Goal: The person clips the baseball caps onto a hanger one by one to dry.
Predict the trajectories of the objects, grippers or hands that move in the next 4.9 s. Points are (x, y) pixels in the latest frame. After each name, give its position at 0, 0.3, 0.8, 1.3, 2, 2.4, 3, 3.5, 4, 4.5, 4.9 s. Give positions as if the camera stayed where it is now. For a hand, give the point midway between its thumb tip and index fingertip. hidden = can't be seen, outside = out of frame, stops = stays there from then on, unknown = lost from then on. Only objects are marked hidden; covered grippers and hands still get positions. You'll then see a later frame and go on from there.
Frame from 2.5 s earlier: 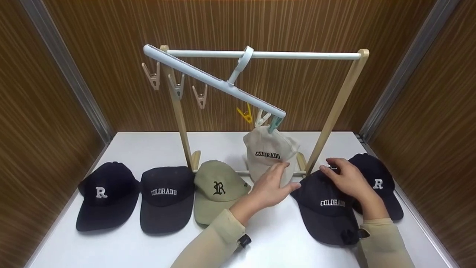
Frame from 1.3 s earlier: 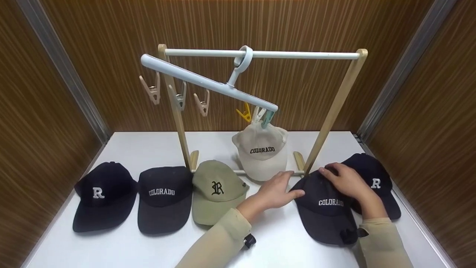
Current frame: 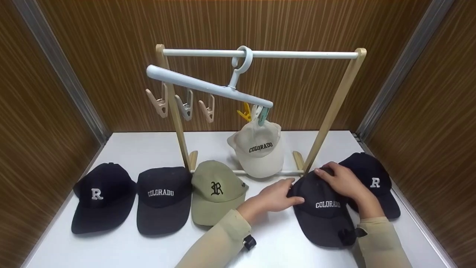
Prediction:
dark gray COLORADO cap: (322, 207) (320, 209) (318, 211) (314, 213) (309, 214) (303, 214) (295, 210) (293, 209) (290, 209) (286, 205) (284, 201)
left hand: (302, 186) (303, 188) (303, 191) (301, 188) (299, 190) (294, 185) (289, 179) (288, 177) (286, 179) (283, 176) (280, 173)
right hand: (322, 167) (317, 169) (313, 171) (309, 172) (304, 173) (305, 173) (306, 175) (309, 181) (310, 184) (309, 180) (307, 175)

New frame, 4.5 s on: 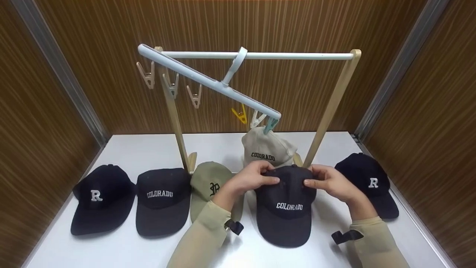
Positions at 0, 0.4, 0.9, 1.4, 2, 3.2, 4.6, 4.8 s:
dark gray COLORADO cap: (285, 205) (283, 201) (280, 195) (277, 191) (272, 187) (258, 177) (248, 166) (247, 165)
left hand: (281, 177) (278, 174) (275, 171) (272, 168) (266, 164) (252, 154) (244, 140) (242, 139)
right hand: (308, 180) (305, 175) (303, 171) (300, 168) (295, 163) (280, 152) (271, 141) (270, 136)

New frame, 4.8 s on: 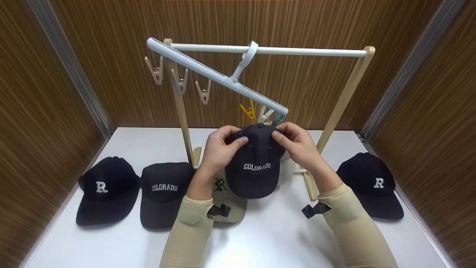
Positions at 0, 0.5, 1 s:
right hand: (278, 132) (274, 119) (270, 115)

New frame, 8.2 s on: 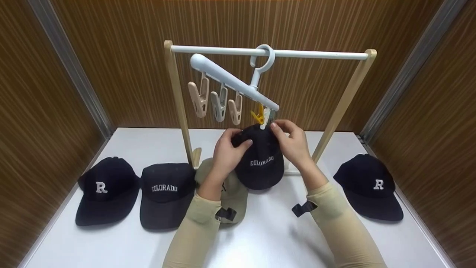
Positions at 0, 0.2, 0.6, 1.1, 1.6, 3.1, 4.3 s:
left hand: (250, 134) (249, 133) (250, 133) (254, 135) (259, 141) (290, 170) (302, 177)
right hand: (276, 122) (276, 124) (279, 127) (283, 134) (290, 140) (316, 153) (338, 153)

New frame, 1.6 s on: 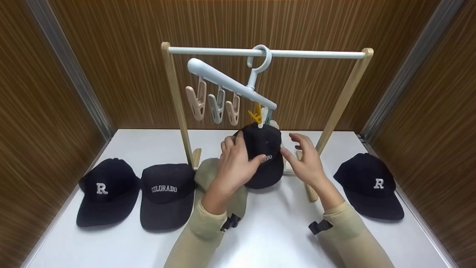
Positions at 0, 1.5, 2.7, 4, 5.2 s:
left hand: (258, 141) (289, 170) (301, 176) (301, 182) (300, 183)
right hand: (289, 140) (315, 153) (338, 152) (363, 154) (368, 157)

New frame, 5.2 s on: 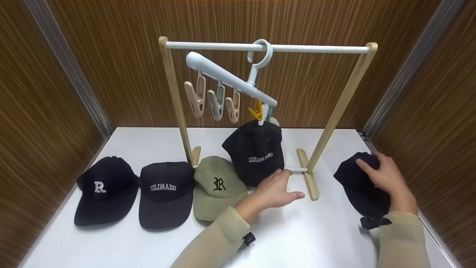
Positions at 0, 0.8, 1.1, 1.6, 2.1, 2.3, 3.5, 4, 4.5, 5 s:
navy cap with white R: (367, 184) (362, 186) (361, 187) (359, 189) (357, 190) (355, 191) (350, 195) (348, 196) (340, 197) (335, 196)
left hand: (301, 181) (301, 182) (301, 181) (309, 178) (314, 178) (315, 178) (320, 179) (321, 179) (325, 183) (324, 188)
right hand: (370, 155) (364, 156) (363, 156) (361, 155) (359, 156) (357, 157) (349, 157) (346, 157) (337, 156) (333, 156)

